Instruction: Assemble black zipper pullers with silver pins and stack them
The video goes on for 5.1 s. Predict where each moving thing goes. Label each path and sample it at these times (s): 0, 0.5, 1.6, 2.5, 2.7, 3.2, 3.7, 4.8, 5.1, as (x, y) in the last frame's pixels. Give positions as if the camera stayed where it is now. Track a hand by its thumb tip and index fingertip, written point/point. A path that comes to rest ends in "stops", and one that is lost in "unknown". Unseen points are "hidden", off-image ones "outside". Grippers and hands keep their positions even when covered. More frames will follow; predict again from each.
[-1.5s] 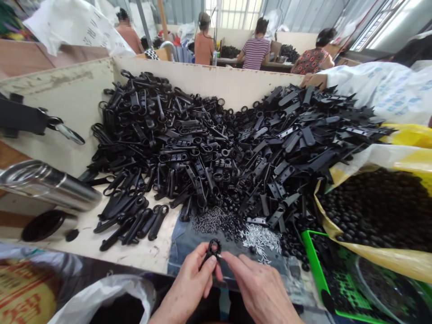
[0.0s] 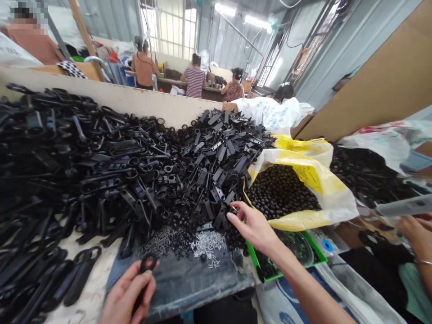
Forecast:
black zipper puller with ring end: hidden (178, 273) (162, 270) outside outside (45, 314) (38, 293) hidden hidden
flat black plastic plate: (229, 212) (227, 232) (167, 273) hidden hidden hidden hidden hidden hidden
right hand: (229, 216)/(227, 213) (229, 224)/(224, 213) (174, 289)/(166, 285) outside unknown

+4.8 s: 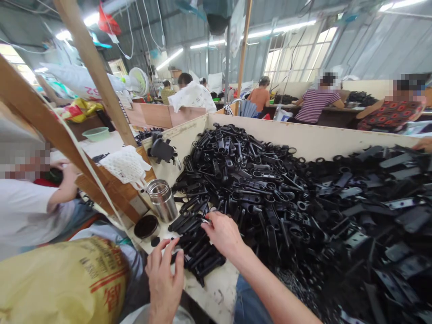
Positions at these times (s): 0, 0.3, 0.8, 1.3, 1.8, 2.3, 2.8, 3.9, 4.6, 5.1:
black zipper puller with ring end: hidden hidden hidden hidden hidden hidden hidden (291, 312) outside outside
small black round insert: hidden hidden hidden hidden hidden hidden hidden (311, 233) outside outside
left hand: (179, 251)/(179, 240) (190, 256)/(189, 242) (190, 242)/(190, 230) (223, 210)/(224, 193) (235, 206)/(230, 197) (234, 222)/(231, 201) (271, 248)/(262, 236) (305, 296)/(292, 284) outside/(308, 320) outside
right hand: (206, 223)/(205, 220) (195, 209)/(188, 202) (211, 191)/(207, 187) (272, 188)/(267, 178) (278, 191)/(275, 173) (281, 178)/(283, 166) (289, 185)/(286, 186) (312, 239)/(311, 245) outside outside

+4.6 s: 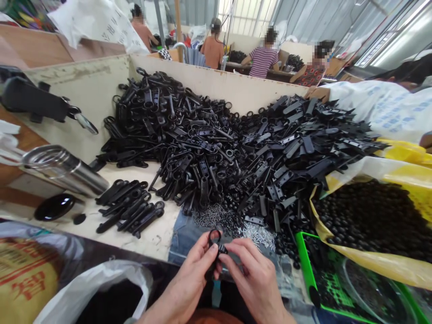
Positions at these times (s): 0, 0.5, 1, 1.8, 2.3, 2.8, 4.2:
black zipper puller with ring end: (213, 248) (219, 265) (218, 275) (216, 289) (212, 267) (204, 265) (189, 241)
small black round insert: (223, 249) (225, 262) (223, 271) hidden hidden hidden hidden
left hand: (217, 243)/(219, 232) (217, 269)/(223, 252) (218, 284)/(229, 272) (222, 299)/(233, 300) (208, 275)/(211, 240) (211, 275)/(209, 268) (188, 242)/(191, 247)
right hand: (229, 254)/(223, 249) (233, 266)/(228, 257) (237, 274)/(226, 272) (234, 284)/(223, 287) (221, 255)/(215, 248) (213, 262)/(208, 248) (223, 237)/(211, 233)

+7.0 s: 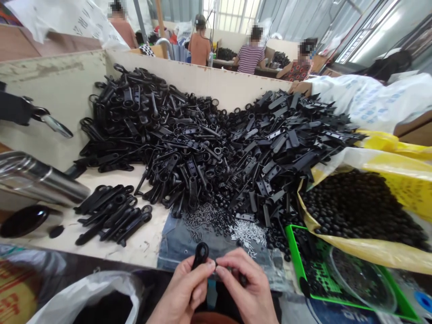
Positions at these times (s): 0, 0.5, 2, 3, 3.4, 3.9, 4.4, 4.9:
black zipper puller with ring end: (200, 258) (202, 274) (207, 261) (204, 259) (204, 258) (205, 258) (202, 258) (189, 243)
left hand: (215, 259)/(208, 270) (217, 263)/(205, 279) (208, 276)/(217, 276) (207, 262)/(209, 259) (207, 263)/(210, 260) (209, 264)/(209, 260) (209, 262)/(209, 254) (195, 256)/(192, 244)
right hand: (220, 267)/(216, 271) (223, 272)/(219, 273) (219, 262)/(212, 267) (222, 272)/(208, 270) (221, 269)/(212, 278) (224, 275)/(215, 282) (218, 276)/(209, 278) (226, 292)/(220, 295)

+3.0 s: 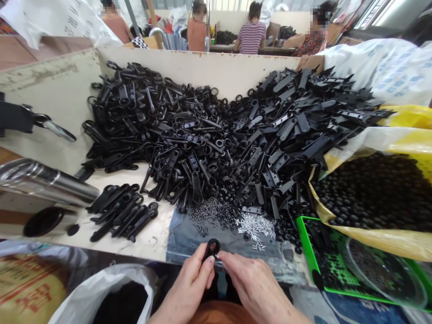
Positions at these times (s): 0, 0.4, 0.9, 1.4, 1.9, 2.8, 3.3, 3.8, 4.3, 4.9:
black zipper puller with ring end: (211, 252) (211, 251) (212, 251) (209, 252) (195, 237) (206, 240) (207, 236) (208, 238) (149, 225) hidden
flat black plastic plate: hidden hidden hidden hidden hidden (267, 200) (214, 246) (210, 245) hidden hidden
left hand: (213, 256)/(217, 252) (213, 257)/(217, 253) (216, 257)/(216, 253) (216, 255)/(216, 247) (201, 250)/(199, 238) (207, 236)/(214, 221) (209, 234)/(213, 222) (211, 237)/(218, 228) (156, 225)/(160, 218) (143, 209)/(130, 189)
right hand: (229, 265)/(215, 263) (228, 262)/(219, 270) (232, 267)/(223, 274) (225, 268)/(217, 270) (234, 284)/(227, 287) (257, 191)/(261, 196) (216, 246)/(213, 250) (211, 244)/(214, 252) (234, 234)/(239, 244) (237, 204)/(233, 202)

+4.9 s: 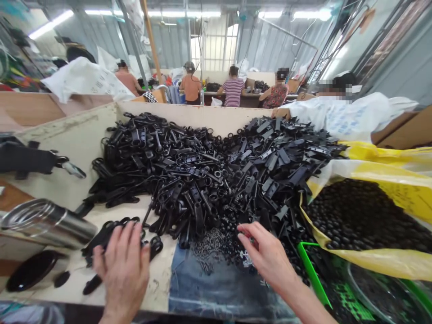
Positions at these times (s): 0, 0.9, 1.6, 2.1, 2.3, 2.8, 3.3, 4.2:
black zipper puller with ring end: hidden (207, 256) (213, 282) (218, 299) (222, 303) (222, 306) (221, 311) (211, 301)
thin silver metal rod: hidden (223, 218) hidden hidden hidden hidden hidden (235, 278)
left hand: (148, 245)/(140, 223) (206, 230)/(201, 242) (219, 283)/(218, 276) (224, 318)/(232, 293) outside/(232, 298) (224, 320)/(230, 295) (231, 310)/(235, 309) (216, 310)/(214, 306)
right hand: (241, 233)/(236, 231) (226, 218)/(227, 220) (226, 275)/(219, 257) (230, 298)/(222, 286) (228, 303)/(225, 289) (229, 308)/(229, 300) (234, 312)/(227, 304) (213, 285)/(204, 285)

